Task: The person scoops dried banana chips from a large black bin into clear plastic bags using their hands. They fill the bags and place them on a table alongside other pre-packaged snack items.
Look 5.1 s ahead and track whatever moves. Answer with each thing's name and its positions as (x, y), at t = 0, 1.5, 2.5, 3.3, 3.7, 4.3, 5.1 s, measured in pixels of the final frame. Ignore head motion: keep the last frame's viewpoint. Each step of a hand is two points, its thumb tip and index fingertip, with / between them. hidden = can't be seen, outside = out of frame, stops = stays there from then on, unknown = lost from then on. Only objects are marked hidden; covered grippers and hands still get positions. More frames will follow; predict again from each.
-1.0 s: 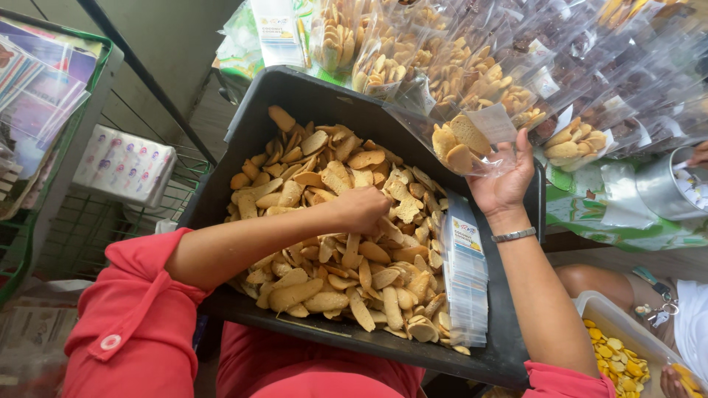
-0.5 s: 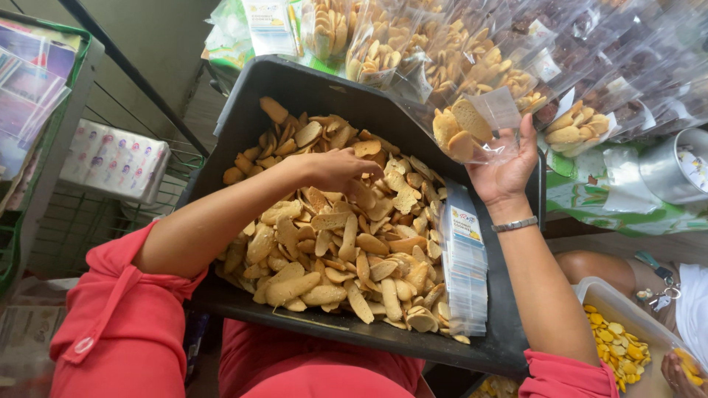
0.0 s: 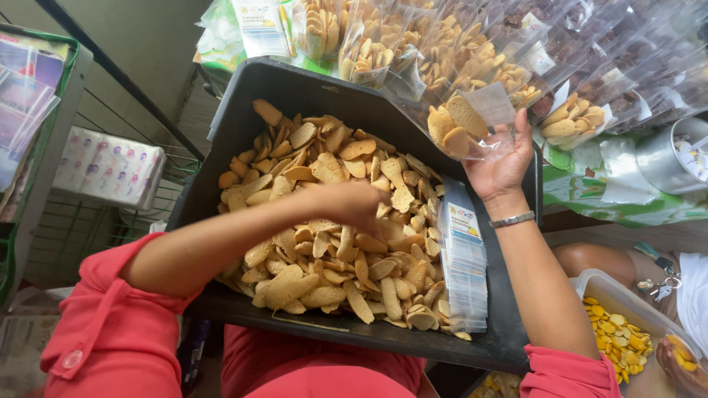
clear plastic bag of chips: (462, 124) (467, 117) (467, 125) (467, 124) (466, 125) (458, 129) (429, 144)
handful of banana chips: hidden hidden (367, 240) (366, 221) (366, 223) (339, 55) (378, 120)
left hand: (383, 237)/(380, 211) (330, 245)/(364, 199) (358, 266)/(384, 239) (358, 226)/(381, 195) (348, 236)/(387, 218) (331, 77)/(335, 46) (365, 138)/(381, 107)
right hand: (528, 113)/(486, 95) (532, 109)/(491, 95) (532, 114)/(491, 97) (534, 113)/(490, 96) (533, 113)/(490, 96) (522, 113)/(477, 98) (487, 123)/(452, 115)

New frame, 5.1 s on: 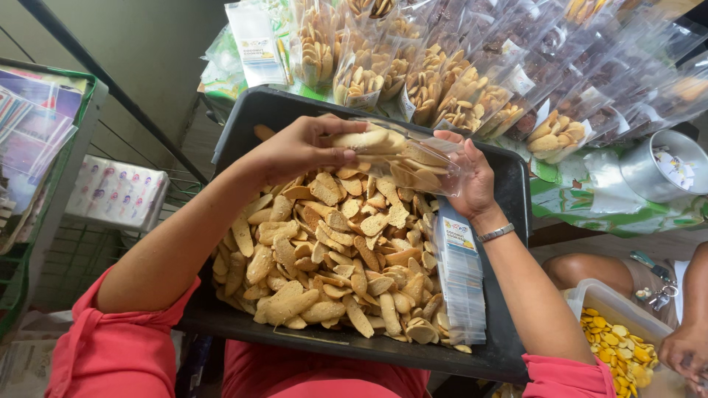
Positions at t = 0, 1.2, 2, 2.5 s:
clear plastic bag of chips: (418, 161) (403, 164) (387, 183) (384, 184)
handful of banana chips: (368, 140) (379, 149) (376, 181) (391, 189)
left hand: (356, 157)/(370, 129) (358, 159)/(365, 139) (351, 218)/(383, 148) (370, 183)/(375, 171)
right hand: (470, 139)/(439, 133) (456, 145)/(415, 142) (440, 153)/(403, 158) (429, 158)/(389, 162)

